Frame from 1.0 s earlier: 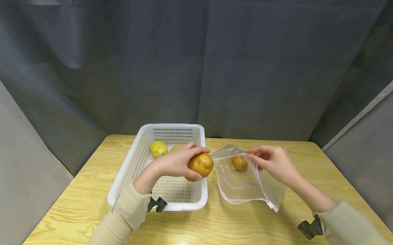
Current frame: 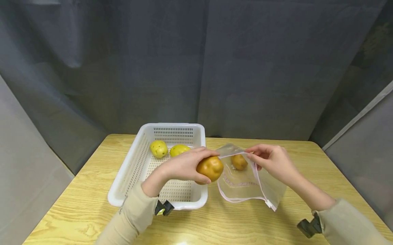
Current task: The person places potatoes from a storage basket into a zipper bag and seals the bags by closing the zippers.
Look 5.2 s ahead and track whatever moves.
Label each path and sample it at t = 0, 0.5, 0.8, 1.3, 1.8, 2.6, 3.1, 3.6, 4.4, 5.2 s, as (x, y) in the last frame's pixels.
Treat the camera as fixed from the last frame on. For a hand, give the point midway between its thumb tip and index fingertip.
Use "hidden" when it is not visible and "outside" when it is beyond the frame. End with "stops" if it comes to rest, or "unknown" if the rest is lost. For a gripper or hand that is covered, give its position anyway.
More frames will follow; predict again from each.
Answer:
large brown potato: (209, 169) (216, 173) (223, 178) (229, 179) (232, 180) (233, 173) (229, 167) stops
left hand: (220, 166) (227, 170) (232, 176) (238, 176) (240, 176) (241, 180) (239, 180) (236, 178) (225, 166) (214, 156)

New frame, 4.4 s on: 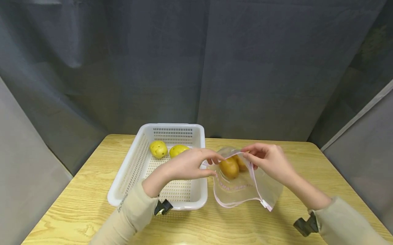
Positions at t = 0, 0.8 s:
left hand: (225, 166) (214, 156)

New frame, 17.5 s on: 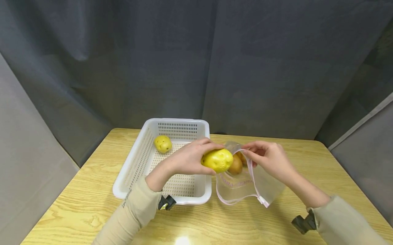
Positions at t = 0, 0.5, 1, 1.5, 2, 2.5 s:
large oblong yellow potato: (217, 161) (220, 165) (226, 170) (230, 175) (233, 177) (237, 181)
left hand: (225, 159) (227, 164) (233, 169) (236, 173) (238, 175) (241, 177)
right hand: (247, 151) (247, 149) (249, 148) (250, 146) stops

